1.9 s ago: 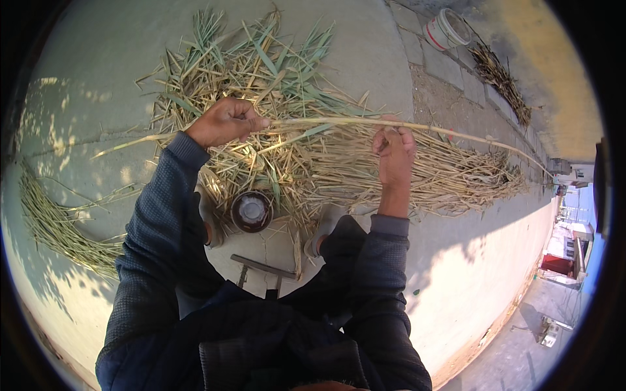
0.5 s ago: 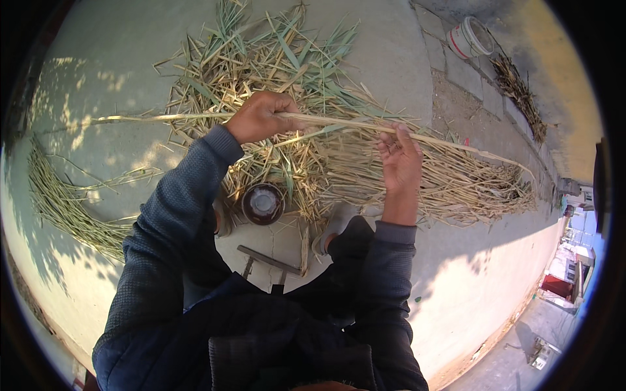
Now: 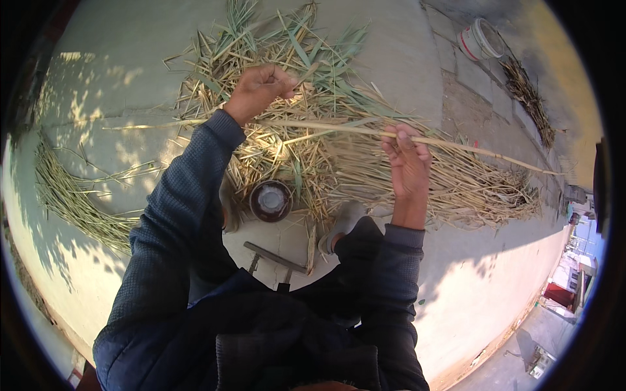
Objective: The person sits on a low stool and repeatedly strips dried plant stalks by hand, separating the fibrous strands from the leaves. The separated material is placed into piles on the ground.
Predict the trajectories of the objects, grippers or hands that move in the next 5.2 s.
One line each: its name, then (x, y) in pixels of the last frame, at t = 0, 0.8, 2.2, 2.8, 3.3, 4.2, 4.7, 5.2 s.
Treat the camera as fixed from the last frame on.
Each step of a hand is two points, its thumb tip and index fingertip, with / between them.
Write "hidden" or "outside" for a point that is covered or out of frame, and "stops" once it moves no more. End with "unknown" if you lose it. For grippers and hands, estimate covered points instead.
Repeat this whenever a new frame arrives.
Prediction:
long dried reed stalk: (328, 127) (319, 116) (328, 127) (329, 115) (349, 125) (352, 117) stops
left hand: (295, 79)/(290, 87) (296, 70)/(291, 76) (283, 59)/(281, 69) (325, 123)/(321, 112) (333, 125)/(324, 121) (323, 118)/(310, 122) (324, 119)/(310, 121) (314, 115)/(294, 119)
right hand: (403, 134)/(397, 125) (405, 132)/(400, 125) (381, 131)/(378, 122) (388, 125)/(382, 120) (367, 131)/(362, 122) (402, 129)/(399, 120) (395, 130)/(389, 121) (415, 133)/(411, 124)

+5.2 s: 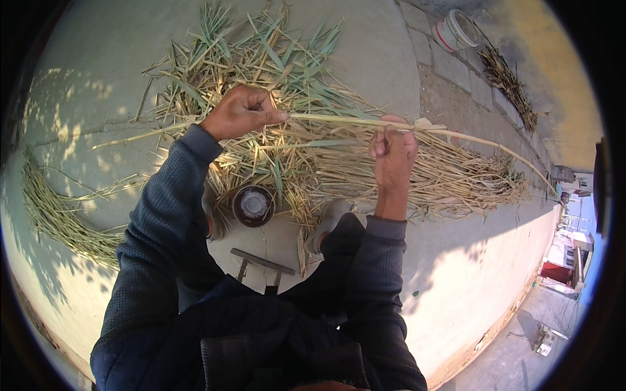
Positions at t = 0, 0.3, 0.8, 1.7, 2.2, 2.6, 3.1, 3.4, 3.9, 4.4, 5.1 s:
long dried reed stalk: (323, 117) (322, 117) (320, 118) (323, 127) (318, 129) (301, 121) (245, 121) (304, 122) (318, 124) stops
left hand: (285, 117)/(266, 122) (282, 114)/(262, 122) (284, 119)/(264, 124) (317, 135)/(312, 127) (284, 84)/(279, 78) (293, 127)/(286, 121) (312, 133)/(303, 121) (305, 128)/(298, 124) (306, 130)/(298, 129) (301, 126)/(287, 129) (295, 124)/(284, 127)
right hand: (389, 127)/(384, 118) (390, 126)/(384, 119) (380, 125)/(380, 119) (362, 126)/(363, 113) (361, 124)/(354, 117) (387, 122)/(379, 119) (359, 116)/(351, 117) (335, 120)/(328, 115) (333, 123)/(329, 117) (344, 126)/(340, 116) (333, 124)/(327, 121)

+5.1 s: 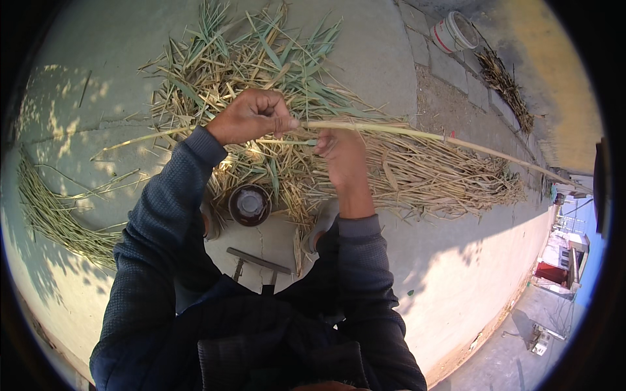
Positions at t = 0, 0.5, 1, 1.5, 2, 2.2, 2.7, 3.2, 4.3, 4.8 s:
long dried reed stalk: (313, 124) (299, 120) (289, 124) (291, 121) (294, 121) (291, 119) (285, 118) (291, 113) (303, 125) (298, 113)
left hand: (294, 124)/(283, 127) (285, 128)/(274, 123) (276, 84)/(270, 87) (291, 96)/(288, 101) (296, 108)/(294, 110) (283, 94)/(278, 93) (290, 104)/(287, 101) (280, 88)/(274, 84) (304, 130)/(294, 125) (298, 115)/(287, 114)
right hand: (332, 124)/(326, 122) (389, 117)/(382, 112) (366, 120)/(359, 115) (364, 119)/(357, 114) (365, 116)/(356, 115) (362, 115)/(355, 117) (350, 114)/(343, 119) (346, 112)/(336, 118) (329, 127)/(324, 119) (342, 120)/(337, 110)

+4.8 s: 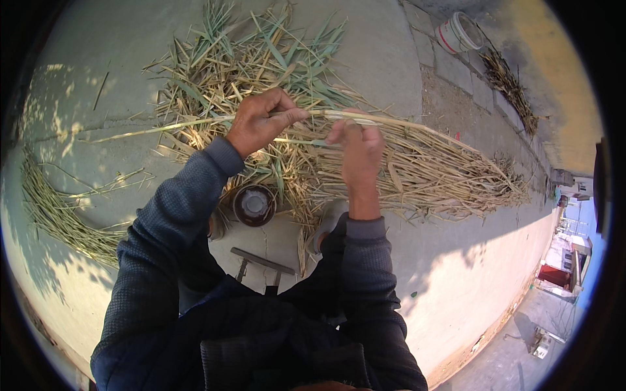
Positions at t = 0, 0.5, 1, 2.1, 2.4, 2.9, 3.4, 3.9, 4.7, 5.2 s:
long dried reed stalk: (303, 113) (299, 107) (295, 105) (288, 125) (283, 131) (276, 126) (270, 119) (276, 126) (262, 127) (265, 119)
left hand: (303, 116)/(292, 115) (296, 109)/(282, 112) (286, 105)/(272, 110) (311, 136)/(305, 128) (298, 114)/(293, 118) (304, 123)/(297, 114) (291, 129)/(279, 123) (309, 130)/(303, 122) (283, 122)/(274, 111) (293, 121)/(288, 115)
right hand: (347, 121)/(342, 111) (367, 121)/(362, 111) (378, 124)/(374, 114) (360, 126)/(361, 117) (373, 123)/(370, 115) (368, 119)/(360, 121) (378, 119)/(371, 119) (345, 118)/(340, 120) (351, 120)/(348, 123) (357, 115)/(351, 121)

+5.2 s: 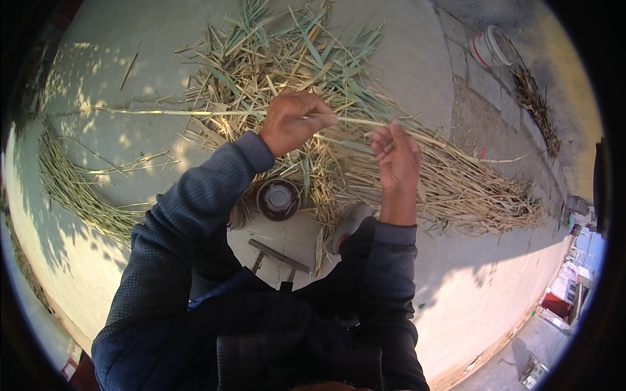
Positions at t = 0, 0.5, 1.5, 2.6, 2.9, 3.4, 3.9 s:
long dried reed stalk: (303, 115) (298, 116) (272, 99) (305, 143) (298, 138) (294, 145) (285, 155)
left hand: (331, 121)/(327, 114) (323, 120)/(318, 113) (256, 103)/(250, 91) (333, 145)/(319, 138) (315, 141)/(300, 137) (346, 149)/(339, 149) (300, 88)/(293, 86)
right hand: (394, 122)/(388, 127) (399, 127)/(394, 131) (447, 139)/(439, 140) (359, 139)/(355, 131) (383, 135)/(380, 124) (402, 137)/(389, 134) (406, 145)/(392, 146)

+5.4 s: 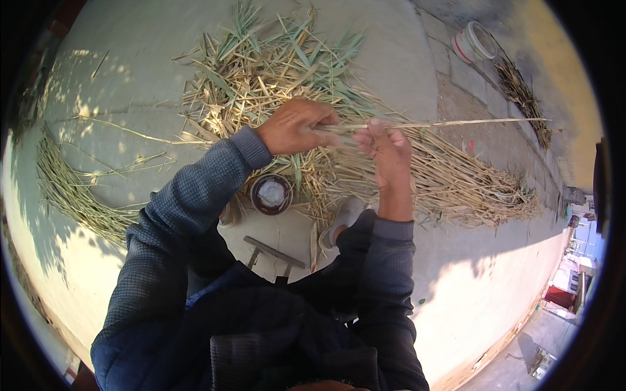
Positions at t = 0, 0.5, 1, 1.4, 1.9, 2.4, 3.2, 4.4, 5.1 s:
long dried reed stalk: (259, 138) (262, 137) (248, 133) (227, 129) (196, 129) (178, 133) (97, 168) (123, 162) hidden
left hand: (335, 144)/(328, 125) (312, 73)/(307, 73) (324, 134)/(320, 130) (315, 121)/(307, 116) (295, 121)/(285, 116) (286, 127)/(277, 116) (226, 129)/(225, 127) (262, 145)/(255, 131) (269, 183)/(271, 168)
right hand: (376, 119)/(368, 123) (375, 121)/(365, 126) (380, 118)/(374, 121) (354, 133)/(352, 129) (351, 100)/(364, 87) (313, 111)/(312, 109) (342, 122)/(340, 124) (289, 203)/(292, 200) (302, 167)/(300, 166)

